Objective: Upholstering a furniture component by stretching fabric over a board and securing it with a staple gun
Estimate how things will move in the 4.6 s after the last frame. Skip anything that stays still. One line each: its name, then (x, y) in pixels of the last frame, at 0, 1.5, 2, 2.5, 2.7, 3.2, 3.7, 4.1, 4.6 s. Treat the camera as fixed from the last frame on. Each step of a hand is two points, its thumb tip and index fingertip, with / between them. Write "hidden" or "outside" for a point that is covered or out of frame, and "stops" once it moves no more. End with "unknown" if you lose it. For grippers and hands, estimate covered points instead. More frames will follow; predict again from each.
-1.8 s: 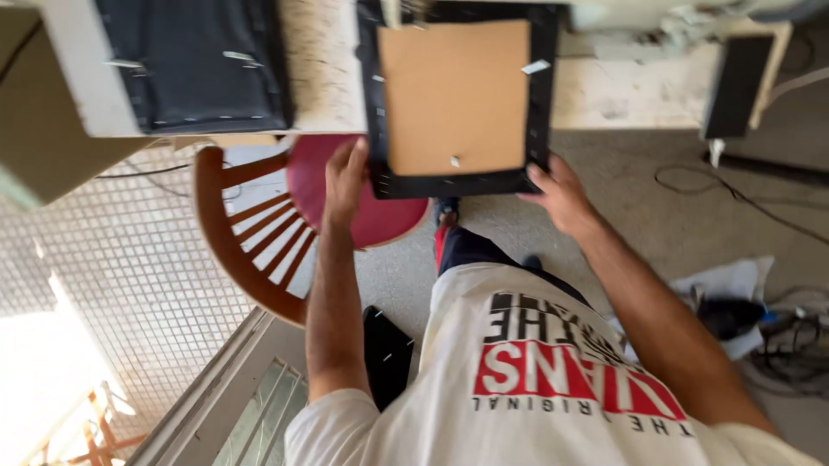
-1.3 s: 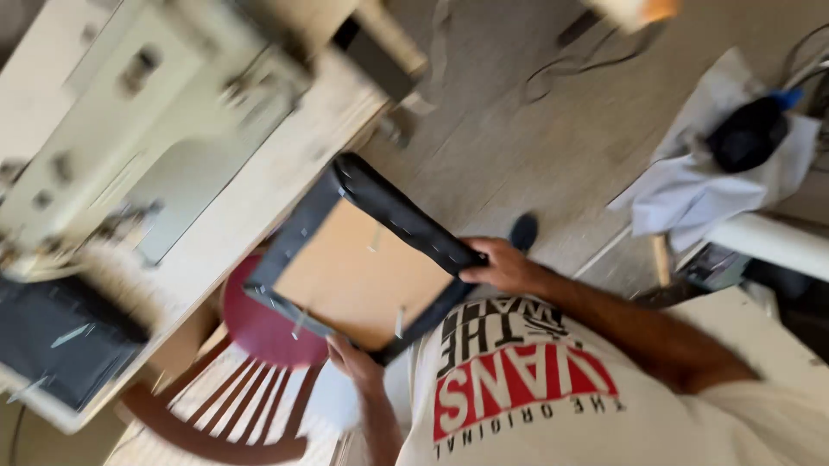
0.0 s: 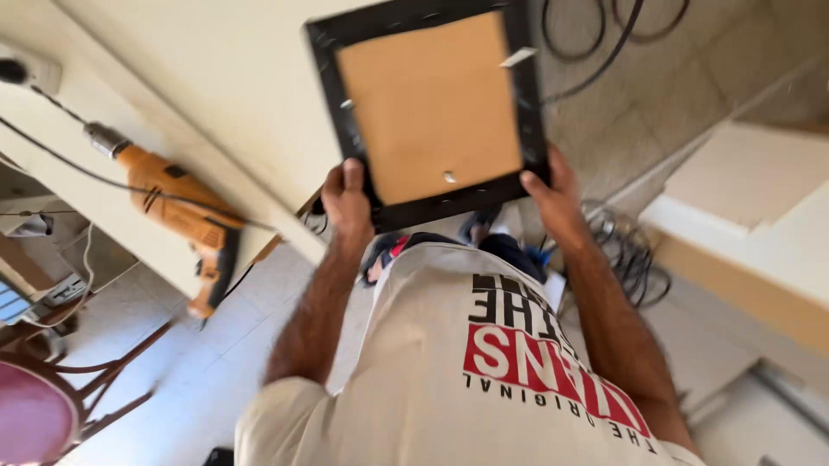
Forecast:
square board with black upholstered edges and bolts: (431, 110) outside outside outside outside outside outside outside outside
large steel scissors: hidden hidden hidden hidden hidden (486, 93) (602, 113) outside outside
left hand: (356, 166)/(356, 166) (325, 18)/(324, 41) outside outside outside/(346, 14) (423, 26)/(413, 46) (423, 28)/(407, 47) (393, 23)/(390, 50) (383, 30)/(373, 60)
right hand: (525, 174)/(539, 141) outside outside outside (561, 79)/(560, 89) (485, 100)/(496, 84) (604, 169)/(608, 165) (682, 37)/(693, 26) unknown

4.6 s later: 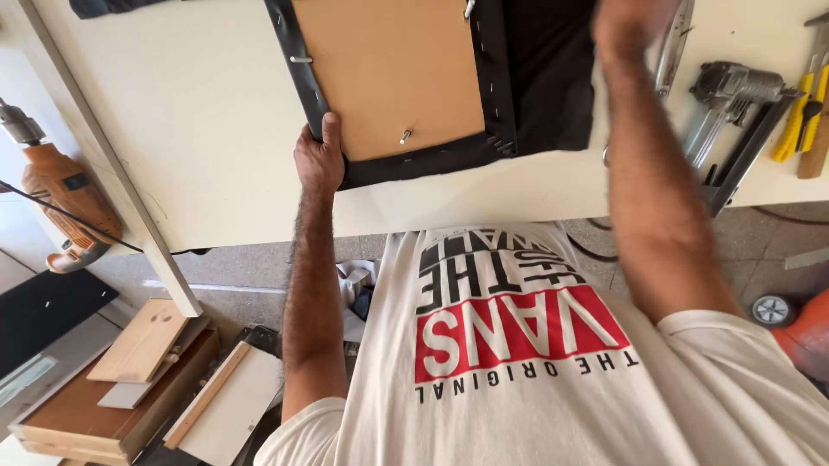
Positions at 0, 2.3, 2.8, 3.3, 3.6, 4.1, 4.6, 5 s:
square board with black upholstered edges and bolts: (391, 67) (425, 69) stops
large steel scissors: (671, 58) (637, 115) (597, 96) (590, 25) (585, 24) outside outside outside
left hand: (331, 113)/(330, 127) (631, 55)/(631, 33) unknown

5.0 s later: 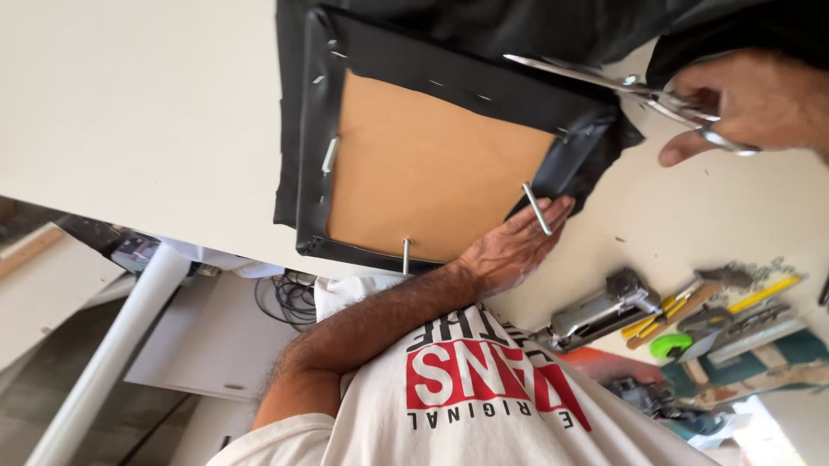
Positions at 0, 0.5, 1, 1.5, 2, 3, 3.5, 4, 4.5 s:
square board with black upholstered edges and bolts: (434, 166) (434, 166) (434, 166) (434, 166) (437, 166) (425, 164) (403, 172) (377, 234) (377, 234)
cut piece of black fabric: hidden hidden hidden hidden (297, 167) (538, 284) (489, 301) (427, 321) (395, 211)
large steel scissors: (637, 91) (583, 69) (517, 31) outside (605, 231) hidden hidden hidden (585, 261)
left hand: (545, 246)/(568, 215) (557, 252)/(578, 230) (574, 251)/(591, 233) (583, 247)/(598, 229) (465, 283)/(465, 282) (330, 168)/(315, 167) (324, 190)/(286, 137) (292, 233)/(314, 184) (255, 188)/(256, 177)
right hand: (659, 155)/(696, 113) (614, 141)/(651, 103) (549, 104)/(594, 58) (512, 93)/(556, 47) (580, 255)/(608, 255) (616, 216)/(625, 226) unknown

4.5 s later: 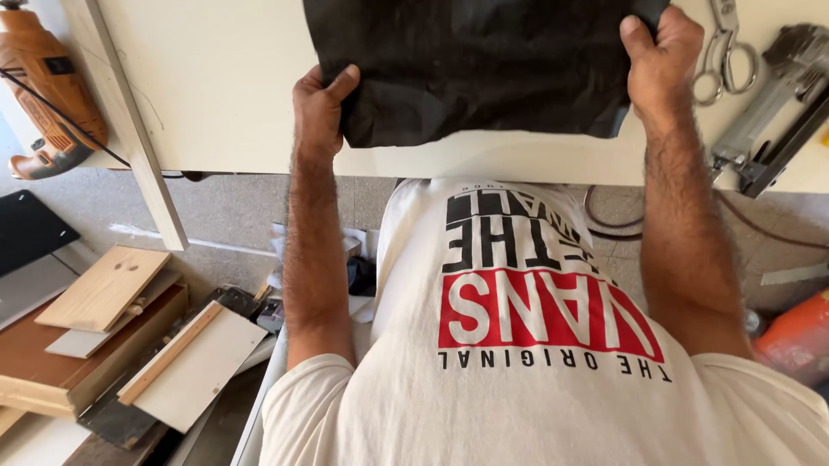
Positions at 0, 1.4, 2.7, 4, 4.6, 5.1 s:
cut piece of black fabric: (486, 65) (497, 33) (438, 20) (448, 64) (466, 66) (499, 29)
large steel scissors: (723, 45) (463, 50) (500, 24) (686, 57) (680, 65) (680, 65)
left hand: (358, 68)/(357, 68) (477, 99)/(465, 87) (481, 103)/(471, 76) (393, 158)/(370, 118) (368, 126)/(357, 119) outside
right hand: (630, 16)/(642, 29) (492, 91)/(502, 73) (472, 95)/(503, 82) (655, 113)/(685, 98) (535, 135)/(539, 122) outside

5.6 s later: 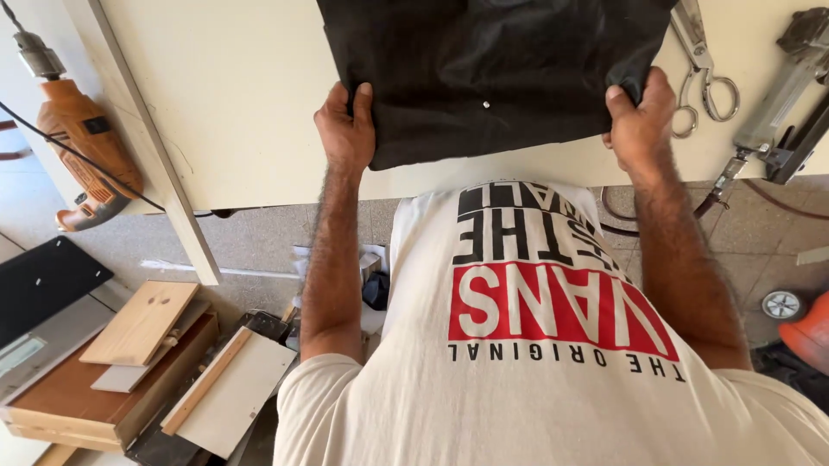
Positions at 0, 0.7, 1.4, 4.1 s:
cut piece of black fabric: (490, 71) (486, 95) (490, 91) (417, 78)
left hand: (363, 83)/(350, 112) (364, 134)/(340, 143) (376, 134)/(375, 138) (536, 105)/(573, 74)
right hand: (615, 87)/(624, 77) (614, 105)/(635, 113) (604, 101)/(607, 100) (670, 89)/(687, 98)

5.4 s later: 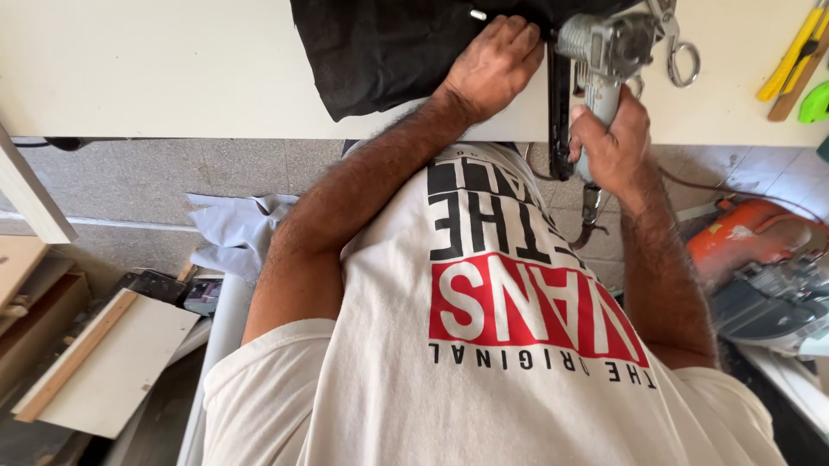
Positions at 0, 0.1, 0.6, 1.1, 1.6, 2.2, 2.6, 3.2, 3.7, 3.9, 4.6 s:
cut piece of black fabric: (395, 45) (384, 47) (437, 47) (418, 68) (418, 64) (425, 65) (427, 64) (420, 69) (423, 70) (420, 71) (442, 52)
grey pneumatic staple gun: (596, 80) (592, 80) (598, 81) (600, 87) (610, 78) (610, 84) (610, 79) (562, 92) (558, 95) (530, 95) (503, 119)
left hand: (523, 55)/(532, 49) (506, 71)/(511, 67) (354, 88)/(352, 97) (373, 99)/(363, 105) (377, 109)/(363, 113) (397, 99)/(387, 102) (389, 93)/(383, 115) (390, 93)/(383, 103) (393, 90)/(387, 101) stops
right hand: (574, 109)/(576, 104) (576, 108)/(577, 102) (577, 108)/(580, 106) (578, 113)/(585, 109) (581, 108)/(585, 107) (579, 109)/(583, 114) (581, 110)/(586, 110) (545, 124)/(547, 116) (529, 131)/(533, 125) (506, 136)/(506, 122) (483, 162)/(489, 153)

